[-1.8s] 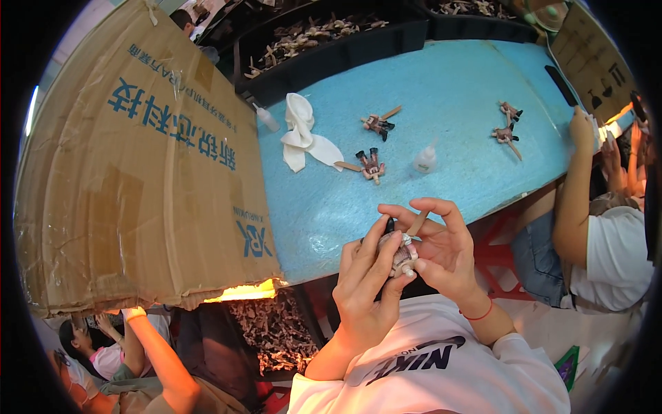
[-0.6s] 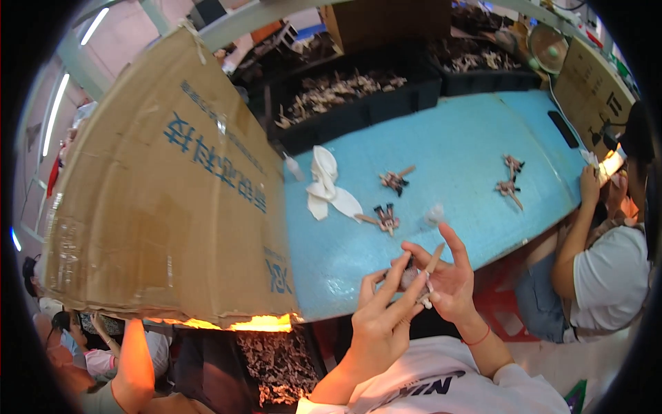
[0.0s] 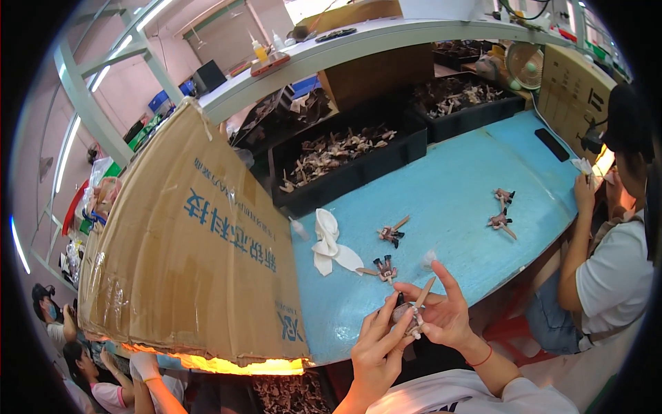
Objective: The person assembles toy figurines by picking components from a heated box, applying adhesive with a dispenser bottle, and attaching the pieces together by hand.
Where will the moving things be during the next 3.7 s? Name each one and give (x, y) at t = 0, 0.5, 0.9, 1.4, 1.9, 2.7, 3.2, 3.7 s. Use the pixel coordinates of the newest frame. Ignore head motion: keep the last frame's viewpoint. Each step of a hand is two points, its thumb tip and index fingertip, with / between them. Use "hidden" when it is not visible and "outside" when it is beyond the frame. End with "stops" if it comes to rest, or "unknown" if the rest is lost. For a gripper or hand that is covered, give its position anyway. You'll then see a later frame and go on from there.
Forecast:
left hand: (408, 337)/(412, 312) (403, 340)/(407, 317) (388, 339)/(387, 313) (387, 337)/(379, 310) (411, 334)/(403, 305) (411, 341)/(398, 311) (388, 339)/(396, 308) (370, 333)/(388, 318)
right hand: (419, 328)/(434, 261) (419, 333)/(437, 269) (415, 334)/(426, 265) (416, 336)/(416, 268) (429, 327)/(442, 258) (423, 336)/(438, 264) (417, 335)/(428, 272) (413, 338)/(416, 312)

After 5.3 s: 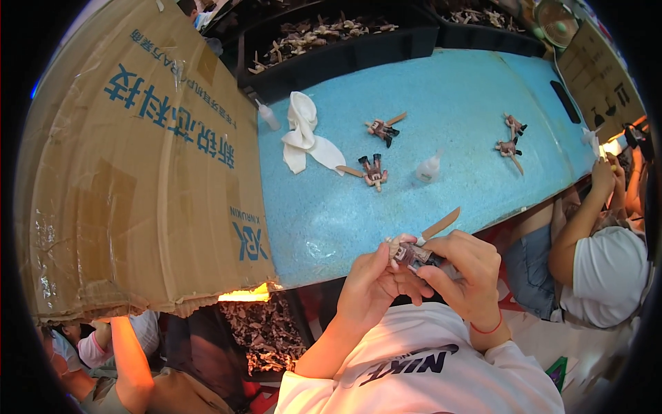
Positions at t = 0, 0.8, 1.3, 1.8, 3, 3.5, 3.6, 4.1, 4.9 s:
toy figurine with sword: (413, 255) (404, 255) (389, 234) (392, 160) (467, 230) (472, 234) (473, 234) (472, 228) (467, 229)
left hand: (374, 246)/(415, 245) (410, 279)/(390, 238) (397, 259)/(377, 216) (395, 185)/(382, 143) (469, 258)/(480, 216) (464, 262)/(486, 220) (463, 262)/(485, 220) (456, 254)/(476, 216) (466, 248)/(487, 218)
right hand: (416, 272)/(429, 252) (418, 270)/(406, 224) (426, 238)/(400, 214) (437, 250)/(418, 235) (479, 246)/(471, 196) (489, 252)/(479, 199) (491, 254)/(480, 199) (486, 244)/(472, 198) (473, 241)/(458, 199)

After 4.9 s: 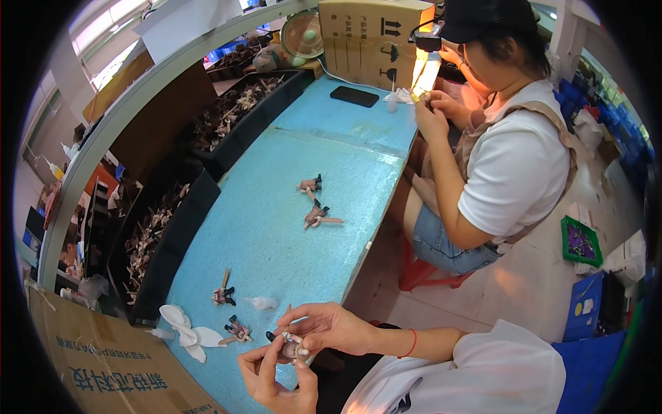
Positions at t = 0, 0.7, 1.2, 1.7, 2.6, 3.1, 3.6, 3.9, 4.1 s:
toy figurine with sword: (289, 347) (297, 347) (300, 356) (303, 355) (297, 353) (295, 351) (290, 345) (230, 330) (184, 284)
left hand: (297, 360)/(282, 339) (302, 363)/(283, 342) (308, 369)/(281, 350) (318, 369)/(286, 352) (304, 369)/(281, 348) (307, 359)/(279, 347) (292, 351)/(274, 343) (237, 321)/(229, 322) (168, 273)/(185, 279)
right hand: (305, 346)/(278, 323) (311, 346)/(281, 312) (312, 349)/(276, 325) (314, 344)/(276, 330) (312, 345)/(279, 326) (310, 336)/(280, 336) (304, 327)/(283, 341) (322, 316)/(300, 326) (329, 310)/(314, 318)

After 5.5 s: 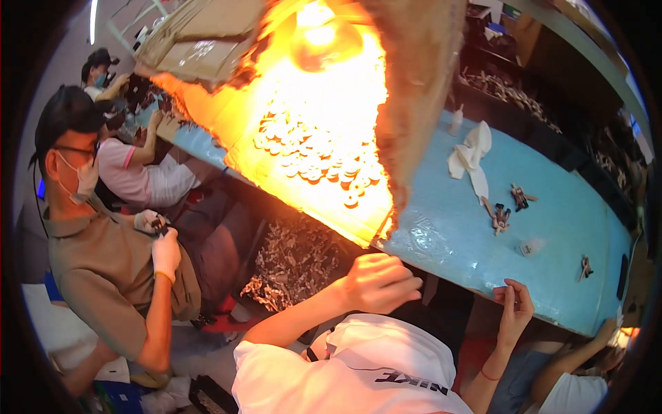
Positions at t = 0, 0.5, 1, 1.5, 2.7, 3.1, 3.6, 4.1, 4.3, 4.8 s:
toy figurine with sword: (500, 218) (500, 218) (500, 218) (500, 218) (487, 216) (488, 190) (490, 229) (487, 279) (489, 286) (491, 291)
translucent glue bottle with long nozzle: (531, 247) (531, 247) (531, 247) (531, 247) (521, 244) (516, 235) (532, 259) (546, 319) (549, 329) (541, 349)
left hand: (416, 292)/(417, 283) (333, 161)/(334, 154) (340, 144)/(335, 147) (392, 262)/(396, 262) (483, 217)/(492, 215) (481, 191)/(485, 185) (493, 200)/(489, 196) (490, 280)/(491, 269) (495, 292)/(493, 285) (491, 297)/(498, 282)
right hand: (510, 289)/(505, 283) (491, 280)/(487, 275) (478, 282)/(476, 278) (484, 279)/(486, 274) (507, 250)/(527, 237) (507, 237)/(519, 234) (529, 261)/(533, 253) (546, 318)/(543, 314) (548, 333)/(542, 328) (528, 354)/(539, 345)

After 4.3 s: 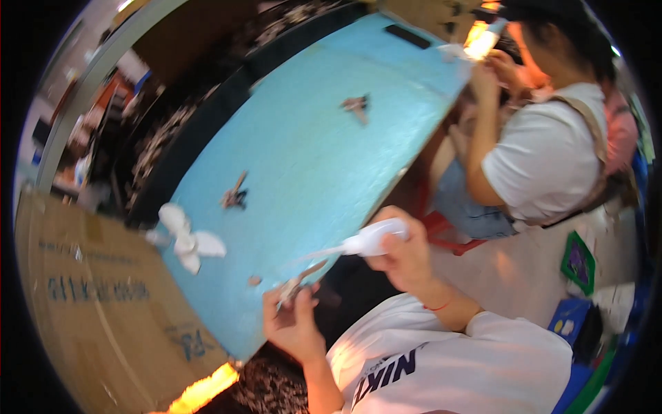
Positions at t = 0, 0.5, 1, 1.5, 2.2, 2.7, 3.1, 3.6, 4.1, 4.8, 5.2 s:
toy figurine with sword: (294, 292) (298, 294) (293, 299) (294, 300) (294, 303) (295, 307) stops
translucent glue bottle with long nozzle: (376, 238) (368, 294) (344, 312) (342, 317) (343, 319) (345, 317) (347, 317) (347, 318) (348, 317) (344, 327) (331, 332)
left hand: (302, 288)/(295, 286) (307, 293)/(286, 291) (302, 299)/(280, 297) (301, 300)/(280, 299) (302, 302)/(281, 300) (302, 305)/(283, 304) (309, 305)/(283, 303) (304, 309)/(286, 308) (304, 307)/(284, 307) (309, 305)/(286, 305) (310, 306)/(286, 306)
right hand: (384, 237)/(377, 236) (381, 302)/(384, 270) (360, 320)/(360, 291) (359, 324)/(361, 296) (360, 328)/(362, 301) (362, 325)/(364, 295) (360, 327)/(365, 302) (361, 330)/(365, 302) (363, 326)/(366, 300) (363, 335)/(365, 304) (353, 341)/(355, 313)

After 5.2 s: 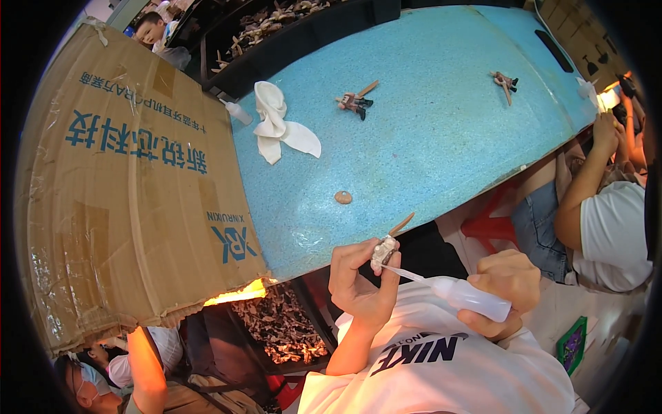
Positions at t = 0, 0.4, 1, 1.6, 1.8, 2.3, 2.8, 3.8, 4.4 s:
toy figurine with sword: (384, 253) (383, 254) (380, 257) (354, 250) (333, 247) (315, 250) (309, 255) (341, 253) (347, 256)
translucent glue bottle with long nozzle: (473, 299) (473, 300) (485, 294) (515, 205) (483, 174) (417, 124) (412, 126) stops
small tan disc piece: (343, 198) (343, 198) (343, 198) (343, 198) (343, 198) (343, 198) (342, 198) (372, 250) (363, 261)
left hand: (394, 254)/(375, 245) (394, 255)/(376, 246) (392, 255)/(377, 250) (361, 254)/(355, 249) (335, 250)/(335, 245) (322, 253)/(316, 253) (315, 255)/(307, 259) (346, 257)/(330, 250) (343, 261)/(331, 256)
right hand: (448, 313)/(469, 285) (448, 313)/(471, 288) (456, 309)/(480, 281) (508, 230)/(496, 200) (484, 184)/(466, 165) (413, 139)/(414, 120) (356, 196)/(352, 184) (380, 253)/(373, 232) (370, 264)/(362, 242)

